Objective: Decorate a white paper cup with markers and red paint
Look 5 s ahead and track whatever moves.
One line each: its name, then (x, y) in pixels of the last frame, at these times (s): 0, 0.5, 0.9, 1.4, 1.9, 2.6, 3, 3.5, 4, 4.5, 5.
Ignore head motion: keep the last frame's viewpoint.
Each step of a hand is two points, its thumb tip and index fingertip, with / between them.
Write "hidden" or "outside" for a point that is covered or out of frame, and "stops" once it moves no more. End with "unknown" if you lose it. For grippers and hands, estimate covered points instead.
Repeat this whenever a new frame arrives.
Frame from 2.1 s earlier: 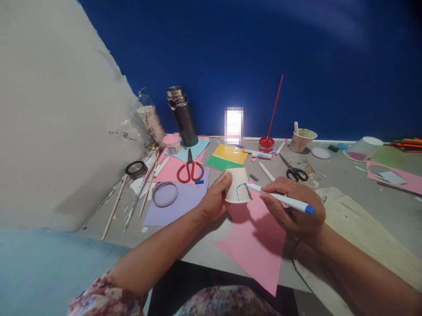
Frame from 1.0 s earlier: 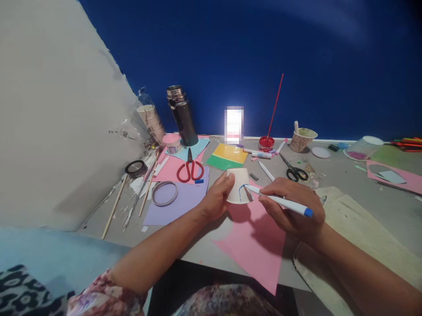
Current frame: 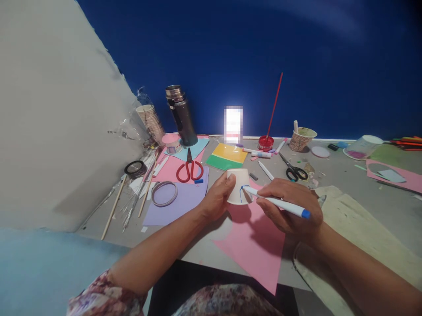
white marker with blue end: (276, 201) (275, 203) (274, 205) (275, 202) (277, 200) (280, 199) (280, 199) (283, 199) stops
right hand: (258, 198)/(258, 201) (257, 200)/(257, 202) (257, 202)/(256, 204) (258, 200)/(258, 202) (260, 196)/(260, 200) (262, 194)/(263, 200) (262, 193)/(263, 200) (264, 194)/(264, 199) stops

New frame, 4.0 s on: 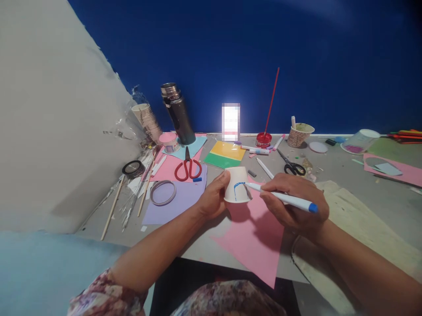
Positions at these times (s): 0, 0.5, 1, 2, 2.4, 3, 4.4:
white marker with blue end: (282, 197) (281, 196) (283, 196) (281, 175) (284, 175) (285, 184) (287, 185)
right hand: (262, 191)/(262, 196) (262, 191)/(263, 197) (264, 191)/(263, 198) (272, 168)/(274, 176) (275, 171)/(277, 177) (270, 181)/(270, 183) (270, 181)/(270, 186)

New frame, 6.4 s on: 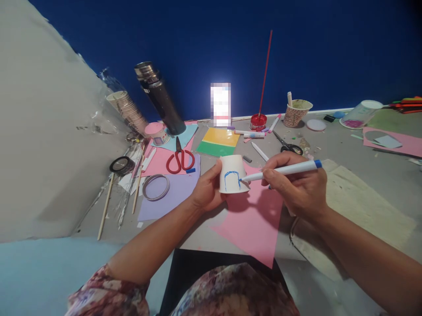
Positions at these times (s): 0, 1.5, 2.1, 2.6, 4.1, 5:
white marker with blue end: (282, 171) (271, 183) (270, 184) (271, 187) (271, 190) (278, 173)
right hand: (263, 171)/(265, 177) (251, 181)/(252, 184) (252, 183)/(252, 186) (252, 184)/(252, 188) (254, 189)/(254, 194) (261, 172)/(262, 173)

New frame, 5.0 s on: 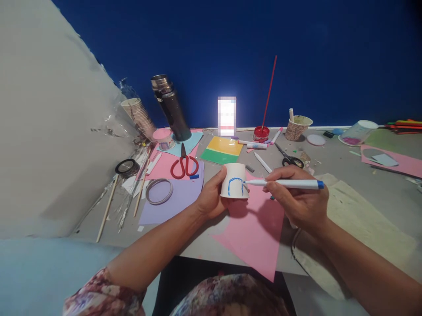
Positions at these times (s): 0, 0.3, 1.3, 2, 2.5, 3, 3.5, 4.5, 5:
white paper cup: (234, 182) (229, 176) (240, 184) (240, 184) (240, 184) (240, 184) (240, 185) (234, 173) (236, 177)
white marker with blue end: (284, 183) (283, 182) (286, 165) (267, 175) (264, 183) (226, 156) (223, 152) stops
blue marker cap: hidden hidden (216, 189) (233, 176) (235, 181) (216, 162) (211, 158) stops
white marker with pink end: (253, 143) (253, 143) (253, 143) (253, 143) (253, 143) (253, 143) (253, 143) (253, 143) (244, 145)
white marker with dark tip: (262, 162) (262, 162) (262, 162) (262, 162) (262, 162) (261, 159) (281, 157) (262, 164) (261, 162)
left hand: (226, 164)/(244, 170) (222, 158)/(235, 165) (213, 191)/(216, 188) (236, 181)/(234, 176) (237, 184)/(239, 184) (215, 158)/(217, 156) (244, 188)/(246, 171) (238, 168)/(229, 162) (237, 171)/(234, 161)
right hand: (266, 182)/(267, 183) (266, 182)/(263, 182) (278, 160)/(276, 165) (267, 171)/(263, 173) (259, 180)/(252, 181) (265, 165)/(267, 161) (278, 154)/(266, 148) (265, 165)/(256, 162) (236, 145)/(238, 137)

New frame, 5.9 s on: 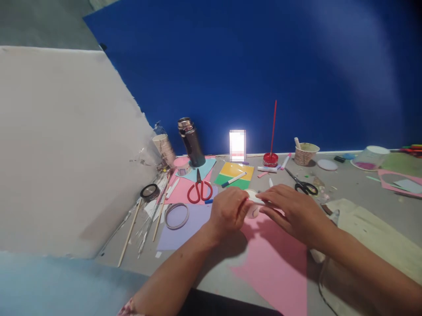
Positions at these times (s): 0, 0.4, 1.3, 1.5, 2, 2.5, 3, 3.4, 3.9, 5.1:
white paper cup: (252, 205) (252, 205) (252, 205) (252, 205) (248, 197) (245, 201) (246, 202) (246, 202) (246, 203) (248, 206)
white marker with pink end: (256, 199) (266, 189) (313, 163) (306, 169) (293, 176) (286, 200) (280, 209) (282, 206) (281, 209) (283, 212)
pink marker cap: hidden (281, 219) (266, 227) (270, 262) stops
left hand: (253, 201)/(250, 204) (260, 201)/(260, 195) (270, 233)/(260, 242) (248, 209)/(239, 214) (246, 192)/(243, 186) (237, 183)/(256, 193) (237, 183)/(251, 193) (237, 183)/(254, 194) stops
right hand: (260, 206)/(257, 204) (265, 203)/(262, 203) (311, 153)/(314, 166) (297, 164)/(303, 174) (288, 171)/(287, 177) (275, 200)/(273, 201) (270, 212)/(265, 214) (272, 208)/(268, 209) (272, 210)/(269, 214) (272, 211)/(267, 217)

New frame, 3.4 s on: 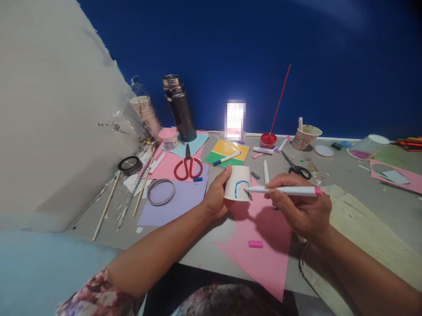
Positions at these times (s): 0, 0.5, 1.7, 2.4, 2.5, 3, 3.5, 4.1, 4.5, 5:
white marker with pink end: (284, 190) (282, 195) (283, 198) (280, 195) (279, 198) (280, 199) (285, 195) (289, 192) (287, 198) (285, 195)
right hand: (269, 192)/(265, 192) (269, 194)/(266, 199) (269, 196)/(264, 201) (266, 194)/(263, 200) (265, 197)/(261, 203) (266, 196)/(261, 200) (271, 191)/(266, 198) (273, 190)/(273, 201) (270, 196)/(267, 203) (271, 195)/(267, 199)

